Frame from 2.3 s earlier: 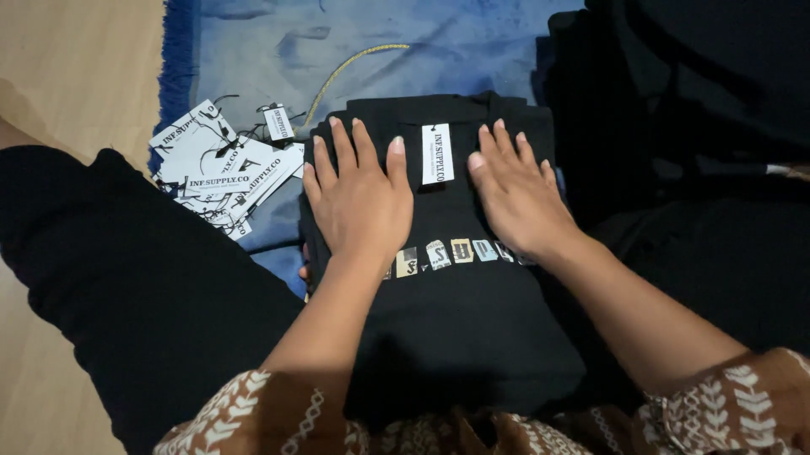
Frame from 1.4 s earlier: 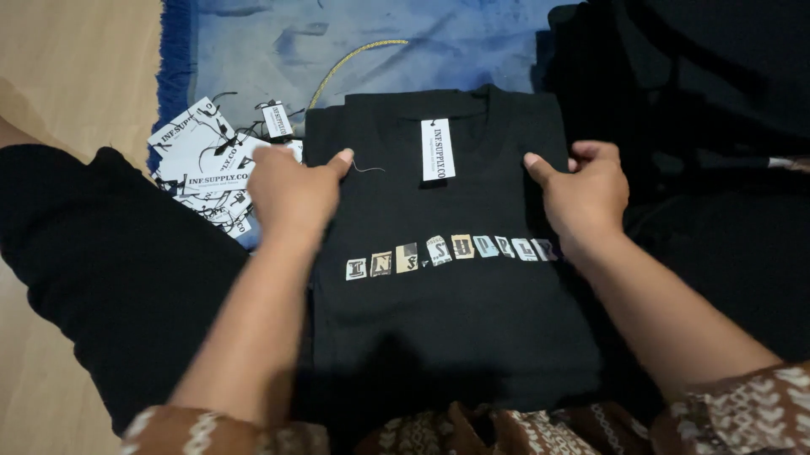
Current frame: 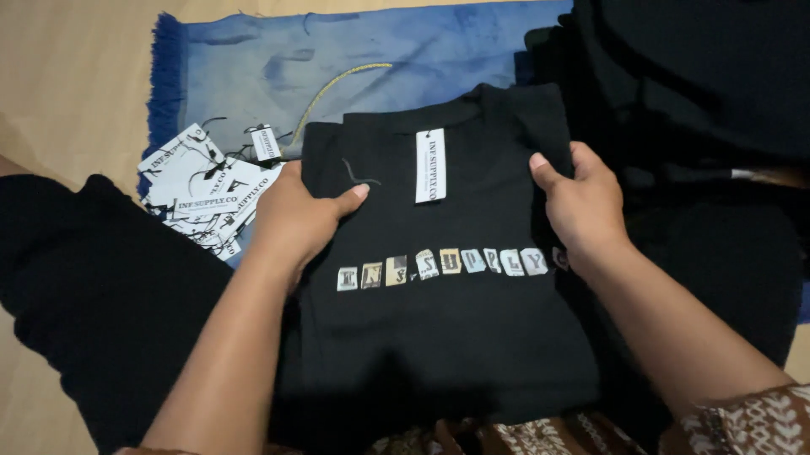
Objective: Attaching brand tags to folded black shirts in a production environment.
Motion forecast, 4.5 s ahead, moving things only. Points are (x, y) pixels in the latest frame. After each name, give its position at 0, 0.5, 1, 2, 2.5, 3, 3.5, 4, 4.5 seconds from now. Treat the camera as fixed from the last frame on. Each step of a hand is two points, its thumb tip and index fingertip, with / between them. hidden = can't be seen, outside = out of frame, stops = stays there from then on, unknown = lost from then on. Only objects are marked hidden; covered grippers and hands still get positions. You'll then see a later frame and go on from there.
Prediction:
folded black shirt with collage lettering: (440, 259) (442, 250) (428, 213) (421, 109) (423, 111) (419, 108) (404, 95) stops
left hand: (358, 193)/(315, 180) (369, 174)/(329, 169) (335, 158)/(279, 113) (308, 73)/outside (329, 130)/(275, 79) (327, 143)/(273, 59) (355, 86)/(353, 116) (416, 172)/(399, 160) (411, 175)/(398, 160)
right hand: (538, 157)/(539, 158) (532, 171)/(536, 167) (529, 169)/(529, 156) (543, 94)/(524, 57) (538, 146)/(520, 90) (528, 150)/(526, 105) (468, 145)/(466, 163) (445, 184)/(455, 149) (445, 189)/(451, 151)

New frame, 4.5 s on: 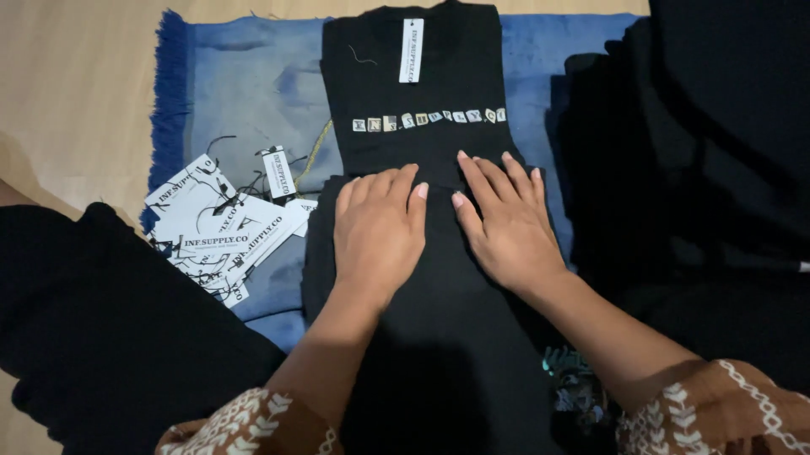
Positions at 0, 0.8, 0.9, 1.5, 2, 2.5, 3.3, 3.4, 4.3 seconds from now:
left hand: (425, 184)/(413, 169) (410, 189)/(392, 165) (400, 191)/(372, 166) (335, 193)/(332, 172) (269, 227)/(256, 209) (251, 182)/(241, 183) (441, 189)/(447, 164) (439, 191)/(438, 159) (339, 159)/(347, 153)
right hand: (458, 197)/(463, 160) (464, 202)/(462, 163) (465, 202)/(462, 165) (445, 223)/(438, 182) (446, 214)/(439, 174) (448, 213)/(443, 174) (441, 201)/(437, 174) (441, 203)/(440, 190) (444, 207)/(443, 208)

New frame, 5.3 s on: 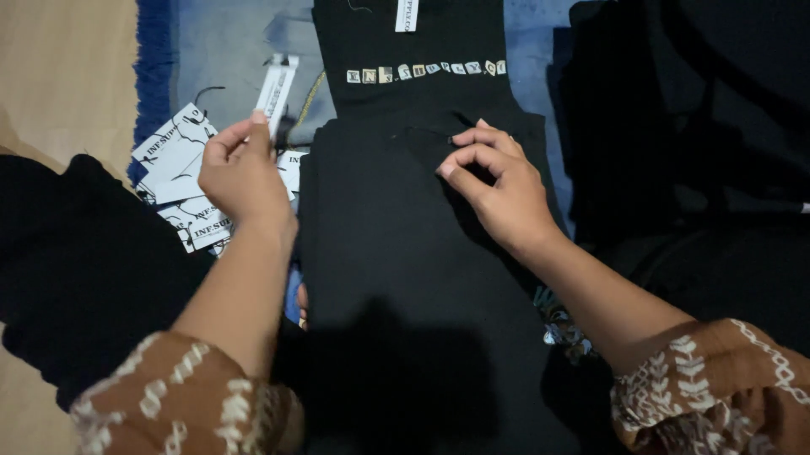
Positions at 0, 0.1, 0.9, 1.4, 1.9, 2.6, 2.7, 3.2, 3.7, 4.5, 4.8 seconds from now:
white brand tag with black string: (273, 99) (300, 101) (412, 169) (422, 163) (417, 160) (418, 178) (416, 177) (418, 175) (412, 163) (412, 173) (420, 185)
left hand: (261, 114)/(252, 122) (289, 115)/(254, 109) (421, 155)/(417, 161) (413, 149)/(411, 169) (414, 145)/(409, 168) (424, 161)/(417, 177) (421, 162)/(415, 178) (419, 159)/(417, 176) (410, 146)/(407, 167) (415, 159)/(415, 177) (422, 169)/(419, 179)
right hand: (445, 173)/(444, 176) (451, 169)/(446, 175) (446, 158)/(447, 165) (468, 141)/(461, 160) (444, 153)/(451, 168) (452, 154)/(454, 157) (454, 156)/(453, 164) (459, 154)/(461, 174) (443, 174)/(449, 176) (459, 169)/(454, 179) (456, 168)/(448, 171)

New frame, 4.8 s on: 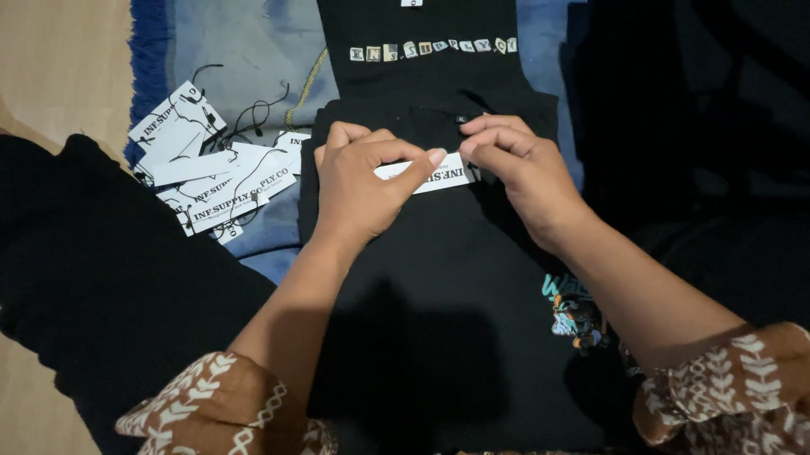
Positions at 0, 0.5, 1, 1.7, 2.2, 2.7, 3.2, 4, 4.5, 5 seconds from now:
white brand tag with black string: (432, 174) (428, 173) (424, 173) (421, 156) (434, 151) (432, 159) (433, 153) (430, 161) (428, 156) (426, 156)
left hand: (432, 157)/(428, 168) (432, 156)/(430, 169) (437, 154)/(428, 167) (421, 137)/(418, 160) (433, 134)/(426, 164) (438, 136)/(430, 163) (443, 137)/(436, 156) (442, 151)/(427, 167) (448, 151)/(442, 152) (448, 152)/(441, 155)
right hand: (468, 156)/(459, 159) (456, 161)/(458, 163) (462, 162)/(463, 161) (466, 143)/(462, 147) (478, 143)/(479, 150) (464, 157)/(481, 146) (490, 144)/(481, 130) (480, 142)/(476, 132) (475, 145)/(475, 141) (465, 149)/(476, 139)

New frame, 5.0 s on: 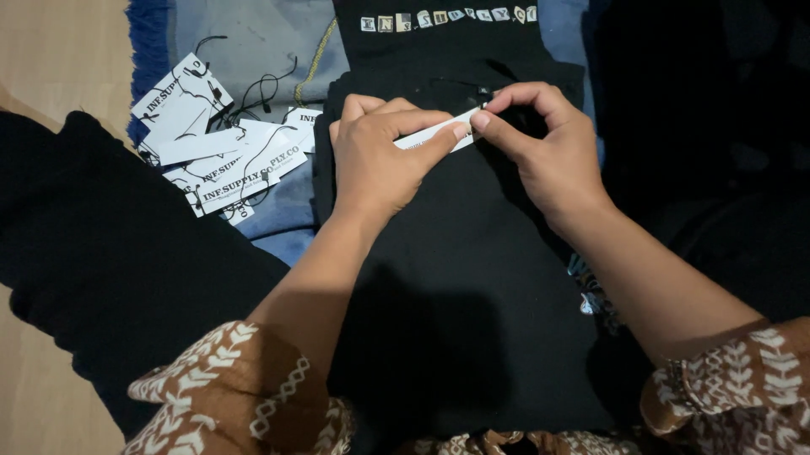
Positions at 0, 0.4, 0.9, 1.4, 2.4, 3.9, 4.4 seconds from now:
white brand tag with black string: (438, 134) (434, 128) (433, 134) (437, 136) (441, 138) (454, 130) (446, 133)
left hand: (462, 129)/(454, 132) (447, 119)/(441, 123) (448, 128)/(442, 130) (458, 128)/(454, 127) (458, 129)/(455, 127) (477, 131)/(469, 119) (486, 144)/(468, 111)
right hand: (479, 125)/(491, 115) (473, 132)/(478, 120) (481, 130)/(475, 110) (479, 122)/(481, 113) (494, 110)/(488, 106) (501, 111)/(493, 107) (492, 127)/(486, 131)

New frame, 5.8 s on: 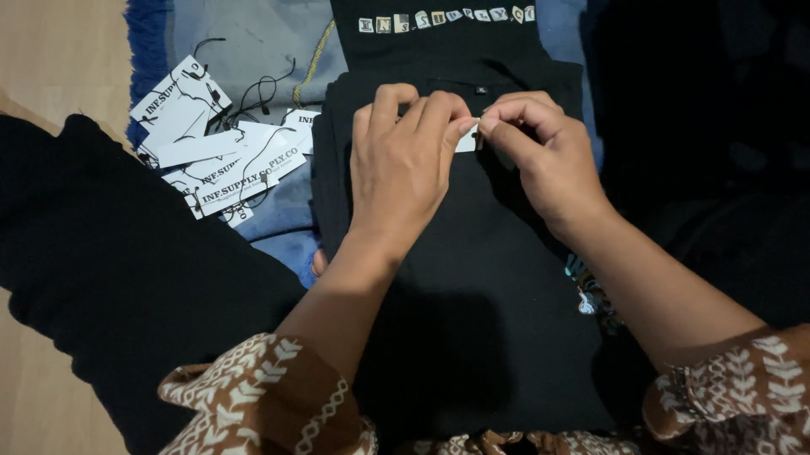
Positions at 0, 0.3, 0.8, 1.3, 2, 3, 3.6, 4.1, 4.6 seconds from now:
left hand: (466, 116)/(457, 118) (465, 115)/(459, 113) (474, 119)/(470, 110) (462, 110)/(455, 102) (465, 142)/(460, 90) (481, 149)/(472, 114) (461, 140)/(465, 133) (459, 140)/(463, 131) (456, 132)/(455, 121)
right hand: (487, 128)/(480, 133) (496, 123)/(486, 128) (487, 130)/(491, 134) (501, 128)/(497, 120) (493, 124)/(493, 128) (492, 124)/(484, 125) (492, 129)/(486, 141) (492, 125)/(488, 129) (480, 132)/(472, 119)

